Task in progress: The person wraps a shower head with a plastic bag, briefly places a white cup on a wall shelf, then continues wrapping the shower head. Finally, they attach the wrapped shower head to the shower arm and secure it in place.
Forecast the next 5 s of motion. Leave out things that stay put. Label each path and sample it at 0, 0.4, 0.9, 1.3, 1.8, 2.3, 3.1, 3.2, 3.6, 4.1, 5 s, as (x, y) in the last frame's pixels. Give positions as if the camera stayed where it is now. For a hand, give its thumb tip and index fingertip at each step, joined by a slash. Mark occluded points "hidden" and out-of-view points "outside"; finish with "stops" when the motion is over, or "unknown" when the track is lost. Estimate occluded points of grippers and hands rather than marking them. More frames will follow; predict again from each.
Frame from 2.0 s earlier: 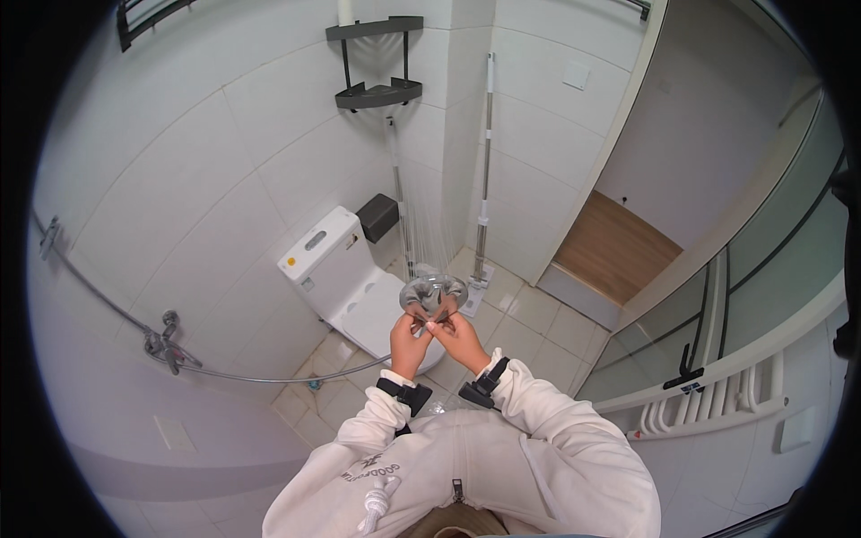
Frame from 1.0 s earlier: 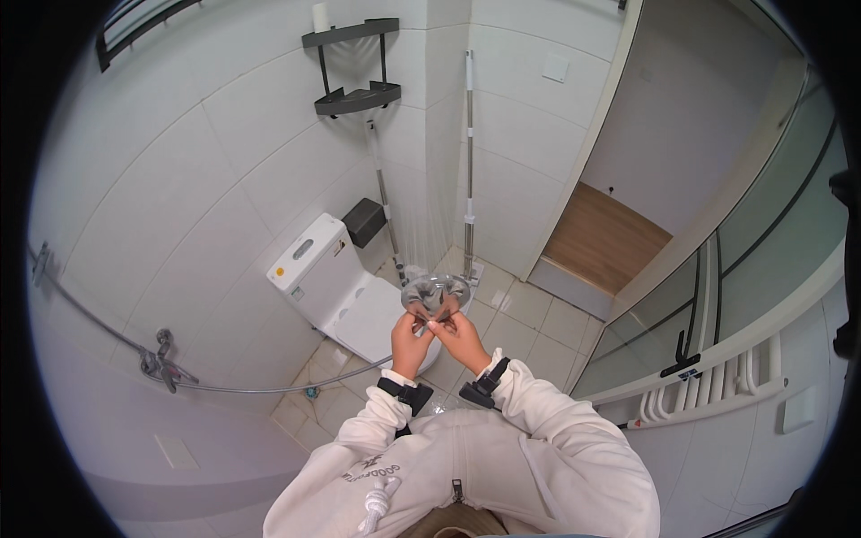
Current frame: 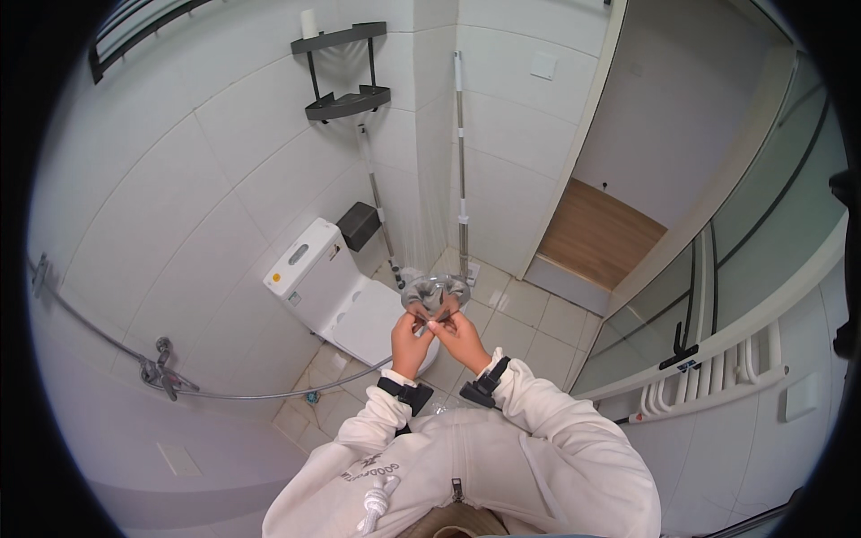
chrome handheld shower head: (436, 296) (437, 294) (440, 294) (447, 294) (454, 294) (460, 292) (466, 292) (467, 292) (470, 292) (473, 293) (482, 296)
left hand: (437, 325)/(427, 319) (436, 323)/(427, 317) (438, 323)/(429, 317) (443, 324)/(435, 317) (451, 323)/(442, 317) (455, 323)/(445, 314) (460, 320)/(453, 314) (461, 320)/(454, 314) (462, 322)/(456, 315) (462, 322)/(458, 313) (470, 325)/(467, 314)
right hand: (431, 326)/(432, 318) (431, 324)/(433, 316) (434, 324)/(435, 316) (440, 324)/(442, 315) (446, 323)/(449, 316) (452, 321)/(453, 315) (456, 321)/(459, 314) (457, 321)/(460, 314) (459, 321)/(464, 315) (463, 322)/(468, 317) (471, 325)/(475, 320)

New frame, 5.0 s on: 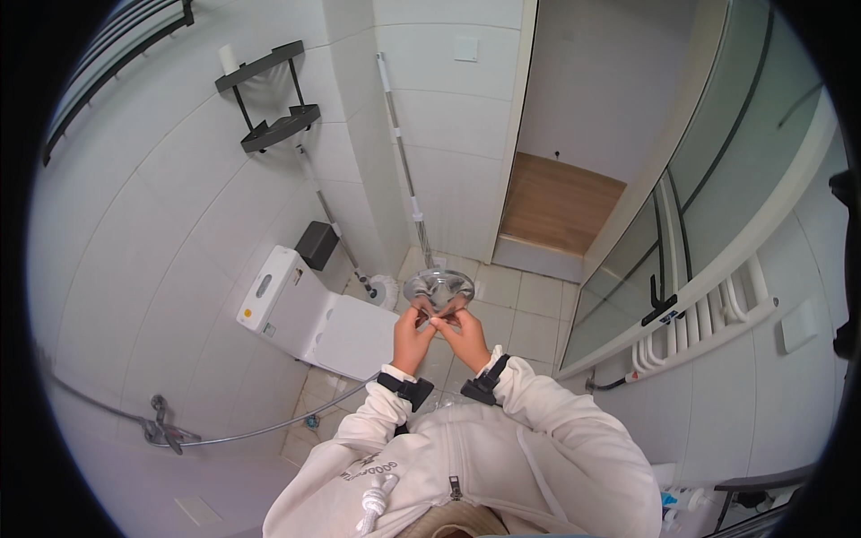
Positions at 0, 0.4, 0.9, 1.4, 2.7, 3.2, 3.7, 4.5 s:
chrome handheld shower head: (440, 291) (436, 289) (437, 288) (448, 290) (428, 297) (415, 302) (429, 301) (444, 299)
left hand: (435, 322)/(429, 311) (434, 319)/(426, 311) (433, 319)/(427, 309) (439, 320)/(435, 308) (425, 326)/(416, 317) (414, 333)/(406, 326) (426, 331)/(419, 322) (438, 330)/(434, 318)
right hand: (434, 322)/(438, 315) (430, 320)/(435, 312) (431, 319)/(434, 313) (438, 320)/(442, 314) (420, 326)/(424, 320) (411, 332)/(413, 326) (423, 331)/(426, 326) (437, 330)/(439, 325)

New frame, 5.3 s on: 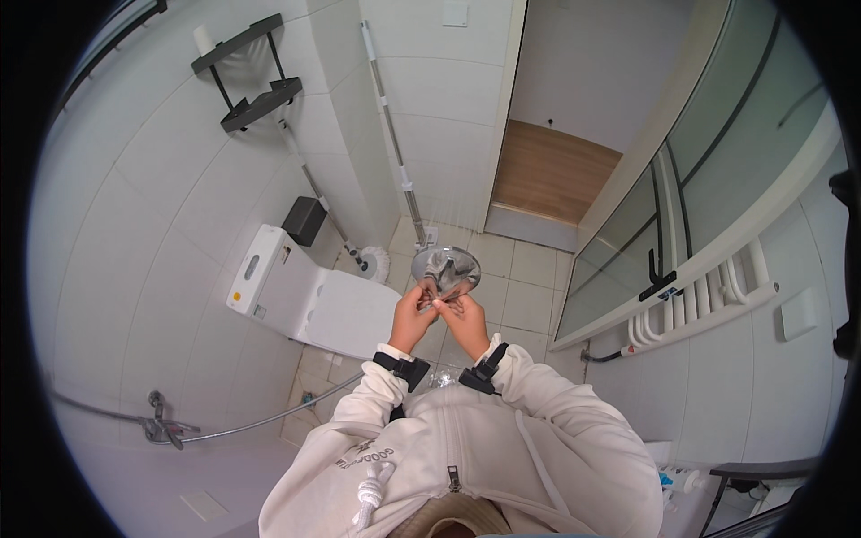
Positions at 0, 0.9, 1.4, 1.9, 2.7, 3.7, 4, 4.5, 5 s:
left hand: (439, 304)/(434, 290) (441, 309)/(438, 301) (439, 311)/(435, 303) (439, 311)/(434, 305) (441, 316)/(436, 308) (440, 322)/(432, 316) (437, 323)/(430, 318) stops
right hand: (437, 304)/(439, 299) (440, 309)/(442, 305) (439, 310)/(440, 307) (437, 311)/(438, 309) (438, 313)/(440, 312) (437, 317)/(439, 320) (434, 318)/(436, 321) (429, 316)/(433, 317) (430, 315)/(432, 314)

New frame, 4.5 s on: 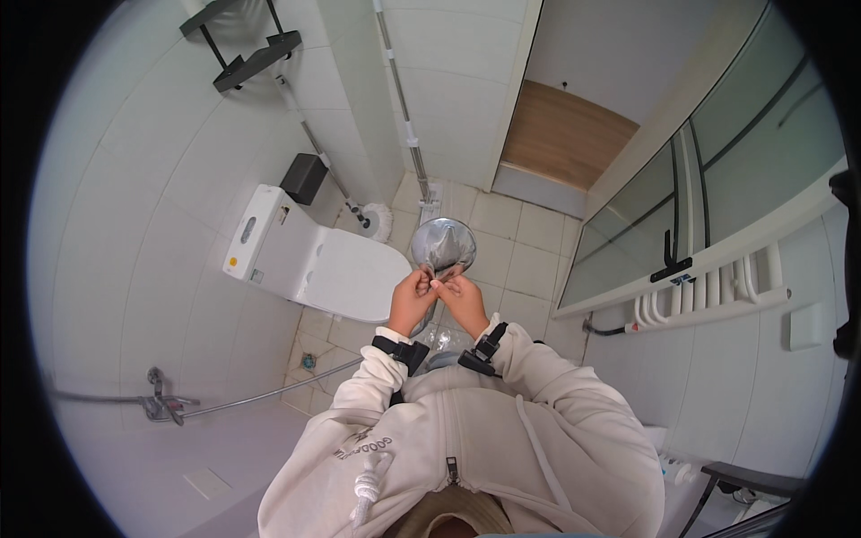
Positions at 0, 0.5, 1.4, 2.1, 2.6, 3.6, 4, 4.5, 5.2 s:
left hand: (437, 288)/(431, 283) (438, 286)/(431, 281) (438, 284)/(430, 279) (439, 283)/(432, 275) (438, 281)/(434, 271) (437, 280)/(432, 271) (438, 279)/(431, 268) stops

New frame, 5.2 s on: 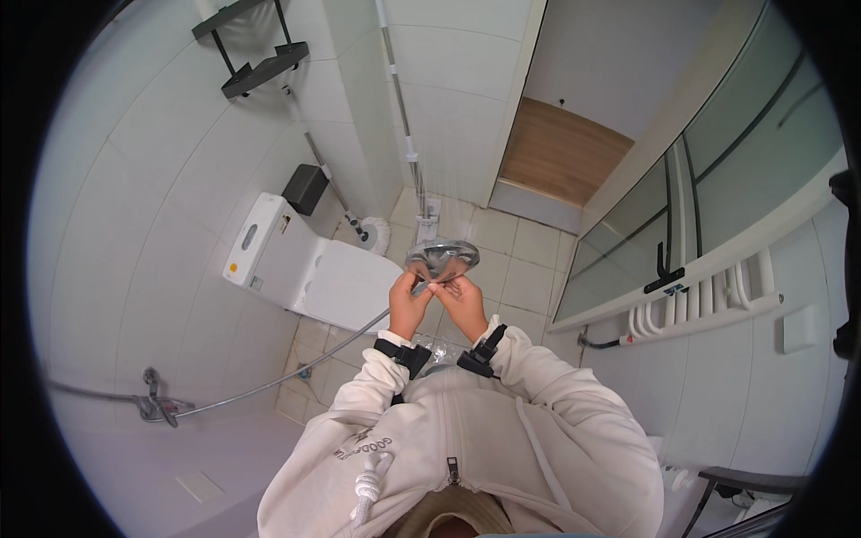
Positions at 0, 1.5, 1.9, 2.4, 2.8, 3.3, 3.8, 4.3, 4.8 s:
chrome handheld shower head: (443, 260) (432, 265) (430, 264) (427, 261) stops
left hand: (432, 286)/(425, 276) (422, 288)/(416, 280) (422, 289)/(413, 281) (423, 288)/(411, 285) (422, 290)/(412, 286) (421, 292)/(411, 285) stops
right hand: (433, 288)/(434, 279) (424, 292)/(426, 283) (422, 292)/(423, 283) (421, 292)/(422, 285) (421, 292)/(422, 284) (420, 293)/(421, 286) stops

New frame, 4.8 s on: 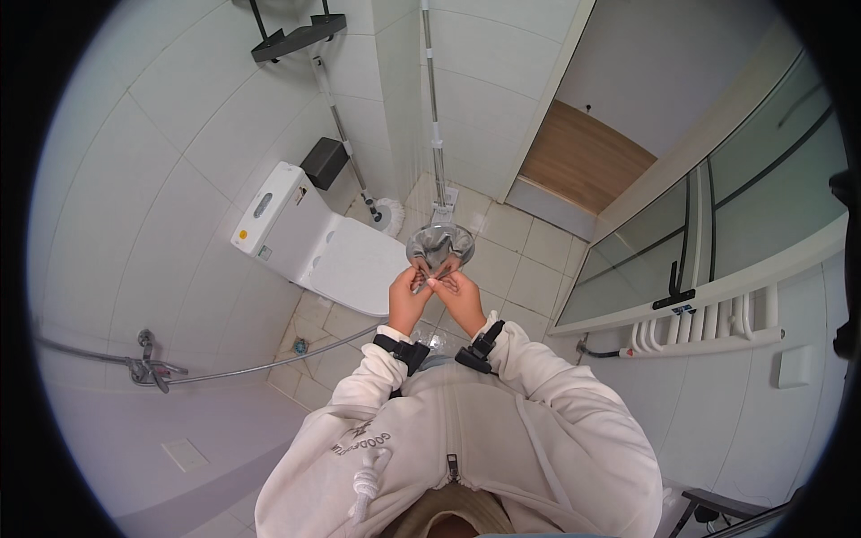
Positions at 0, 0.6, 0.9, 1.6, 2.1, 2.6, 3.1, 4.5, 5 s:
chrome handheld shower head: (440, 247) (439, 249) (440, 249) (438, 248) (439, 246) (437, 246) (426, 249) (378, 258) (346, 269)
left hand: (431, 283)/(426, 275) (433, 288)/(425, 278) (433, 287)/(425, 279) (434, 287)/(427, 283) (435, 287)/(429, 283) (436, 287)/(429, 284) (426, 289)/(419, 286) (388, 296)/(380, 294) (363, 302)/(355, 301)
right hand: (431, 283)/(432, 278) (431, 285)/(431, 280) (430, 285)/(431, 281) (431, 285)/(433, 285) (431, 285)/(433, 286) (431, 285)/(433, 286) (422, 287)/(425, 289) (384, 296)/(388, 297) (358, 303)/(363, 303)

